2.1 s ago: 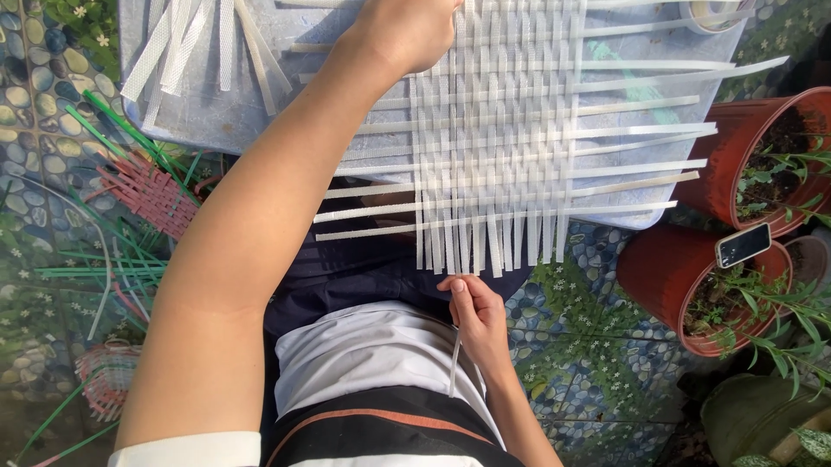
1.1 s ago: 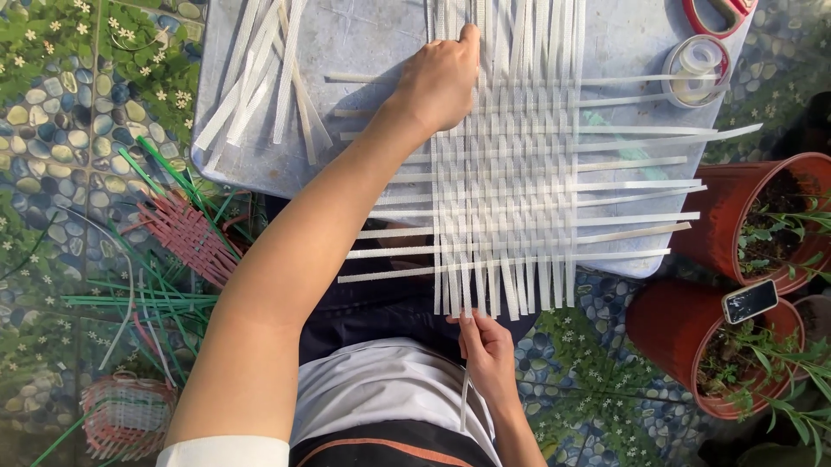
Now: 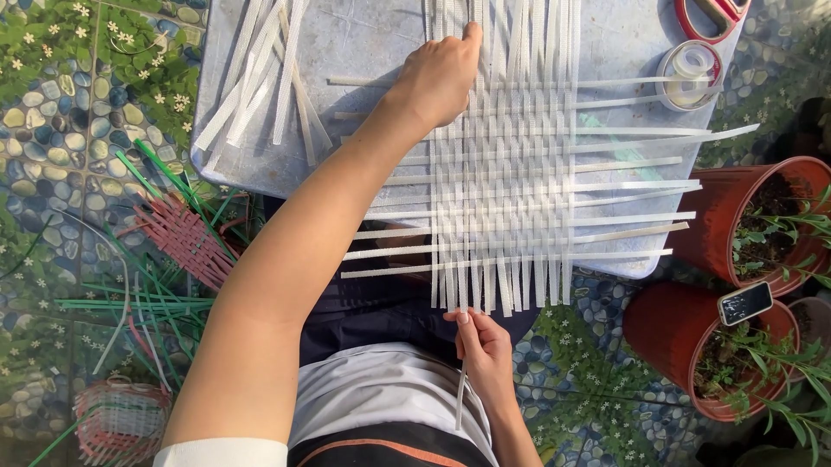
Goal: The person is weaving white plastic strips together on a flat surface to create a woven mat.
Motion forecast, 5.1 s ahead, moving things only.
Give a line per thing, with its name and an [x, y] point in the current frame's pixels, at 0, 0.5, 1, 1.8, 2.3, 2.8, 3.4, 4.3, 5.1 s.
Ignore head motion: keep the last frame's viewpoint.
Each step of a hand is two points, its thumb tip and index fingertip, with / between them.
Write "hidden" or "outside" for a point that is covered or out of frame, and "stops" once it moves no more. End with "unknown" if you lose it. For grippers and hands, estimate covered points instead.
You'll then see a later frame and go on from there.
left hand: [433, 76]/[469, 40] [436, 74]/[472, 39] [461, 68]/[472, 14] [458, 62]/[468, 47] [462, 60]/[468, 52] [463, 64]/[470, 47] [461, 66]/[470, 45] [443, 67]/[468, 51] [455, 60]/[444, 77]

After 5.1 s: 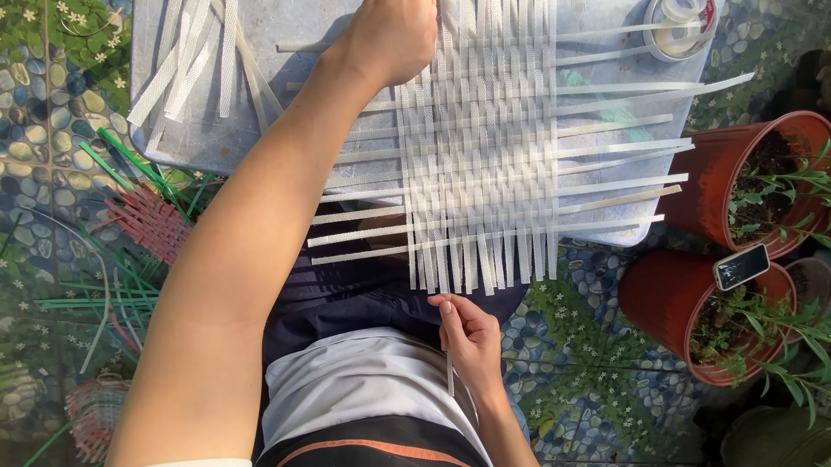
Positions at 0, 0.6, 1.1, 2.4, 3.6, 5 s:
long white plastic strip: [439, 178] [442, 173] [429, 180] [422, 173] [426, 189] [426, 184]
left hand: [421, 17]/[410, 37] [439, 59]/[432, 64] [403, 256]/[388, 280] [418, 242]/[408, 265] [423, 250]/[418, 272] [422, 251]/[419, 269]
right hand: [447, 304]/[429, 302] [450, 307]/[435, 301] [433, 295]/[418, 298] [418, 285]/[412, 315] [431, 297]/[430, 284] [429, 280]/[427, 282]

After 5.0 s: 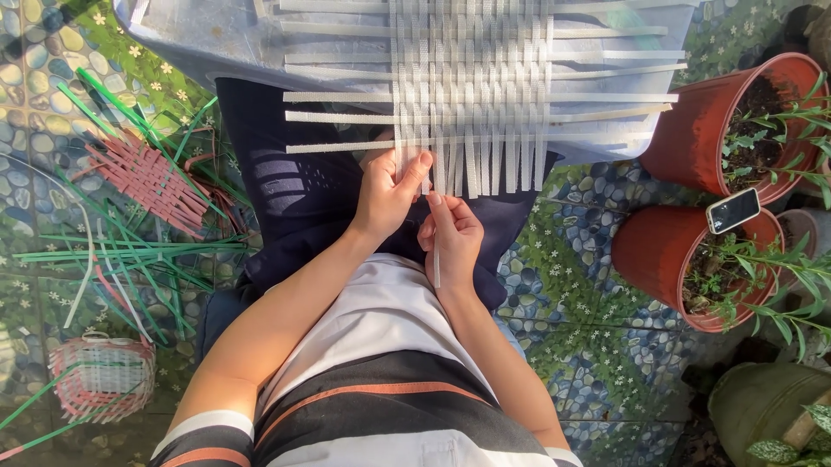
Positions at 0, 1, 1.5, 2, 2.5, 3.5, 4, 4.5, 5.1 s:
left hand: [429, 157]/[425, 181] [426, 157]/[422, 182] [429, 158]/[417, 190] [431, 157]/[417, 193] [439, 160]/[430, 186] [420, 169]/[395, 195] unknown
right hand: [434, 193]/[432, 198] [433, 193]/[430, 198] [435, 192]/[430, 199] [436, 200]/[431, 197] [433, 208]/[432, 205] [431, 214]/[430, 206] [433, 214]/[431, 210] [428, 210]/[426, 207] [424, 211]/[426, 208]

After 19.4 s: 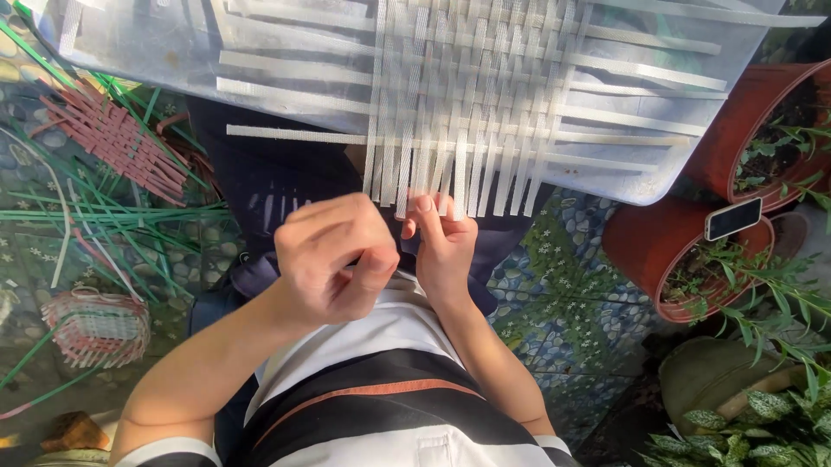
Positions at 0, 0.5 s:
left hand: [386, 247]/[382, 279] [393, 179]/[391, 199]
right hand: [421, 198]/[424, 225] [426, 184]/[418, 195]

